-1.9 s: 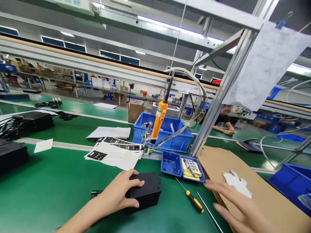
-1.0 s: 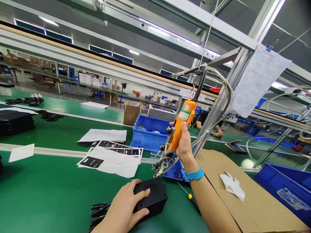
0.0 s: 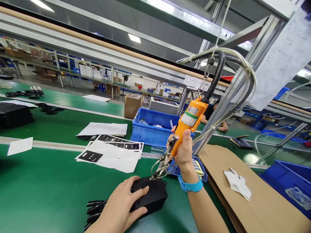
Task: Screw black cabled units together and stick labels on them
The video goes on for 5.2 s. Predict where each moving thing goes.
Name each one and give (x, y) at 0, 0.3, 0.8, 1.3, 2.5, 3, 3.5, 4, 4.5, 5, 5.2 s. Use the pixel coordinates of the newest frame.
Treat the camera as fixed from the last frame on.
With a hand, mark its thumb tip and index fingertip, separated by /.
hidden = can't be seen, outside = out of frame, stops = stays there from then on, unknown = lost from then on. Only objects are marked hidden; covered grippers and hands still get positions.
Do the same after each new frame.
orange electric screwdriver: (185, 129) (215, 116) (198, 133) (199, 137) (158, 120) (161, 124) (183, 117) (176, 130) (185, 136) (214, 118) (199, 129)
black cabled unit: (149, 191) (148, 189) (148, 189) (148, 190) (148, 192) (148, 191) (148, 193) (146, 193) (146, 192) (129, 169) (129, 169)
left hand: (141, 208)/(148, 190) (142, 205)/(148, 188) (142, 204)/(148, 190) (142, 206)/(145, 189) (140, 213)/(147, 189) (140, 214)/(147, 188) (142, 207)/(144, 191) (141, 205)/(145, 190) (139, 205)/(145, 183) (123, 170)/(122, 162) (138, 201)/(140, 182)
right hand: (188, 129)/(173, 132) (220, 117)/(193, 113) (202, 132)/(182, 130) (199, 141)/(182, 141) (156, 121)/(146, 126) (159, 127)/(148, 130) (184, 120)/(164, 118) (150, 145)/(157, 137) (160, 148)/(165, 139) (192, 128)/(192, 119) (184, 137)/(184, 128)

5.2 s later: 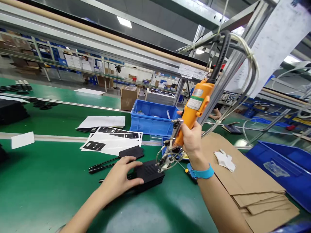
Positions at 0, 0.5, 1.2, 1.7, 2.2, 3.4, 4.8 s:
orange electric screwdriver: (191, 113) (187, 119) (198, 120) (186, 110) (184, 114) (160, 109) (170, 115)
black cabled unit: (149, 172) (148, 174) (150, 172) (154, 169) stops
left hand: (141, 177)/(142, 163) (141, 185)/(143, 173) (136, 187)/(145, 169) (147, 178)/(149, 167) (146, 178)/(149, 167) (146, 179)/(150, 167) (146, 178)/(148, 165)
right hand: (179, 120)/(179, 113) (174, 127)/(175, 123) (182, 125)/(183, 120) (189, 111)/(176, 110) (184, 116)/(173, 119) (159, 112)/(151, 115) (161, 122)/(158, 120)

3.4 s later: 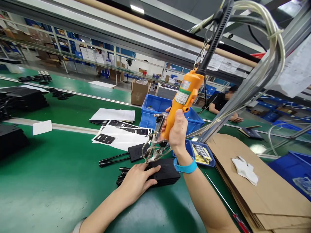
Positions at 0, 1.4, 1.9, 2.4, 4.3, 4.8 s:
orange electric screwdriver: (180, 105) (195, 114) (194, 119) (256, 101) (221, 104) (204, 115)
black cabled unit: (163, 170) (162, 171) (151, 158) (142, 147) stops
right hand: (180, 109)/(168, 112) (184, 122)/(178, 118) (170, 136)/(175, 129) (225, 112)/(223, 106) (225, 107)/(204, 102) (207, 118)/(191, 114)

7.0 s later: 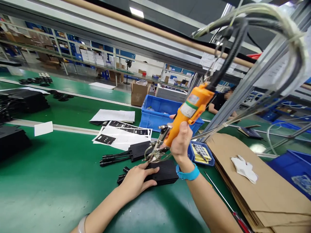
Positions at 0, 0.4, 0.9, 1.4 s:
orange electric screwdriver: (187, 115) (214, 99) (191, 119) (194, 127)
right hand: (186, 118)/(173, 117) (215, 107)/(192, 104) (169, 133)/(173, 128) (172, 139)/(176, 134)

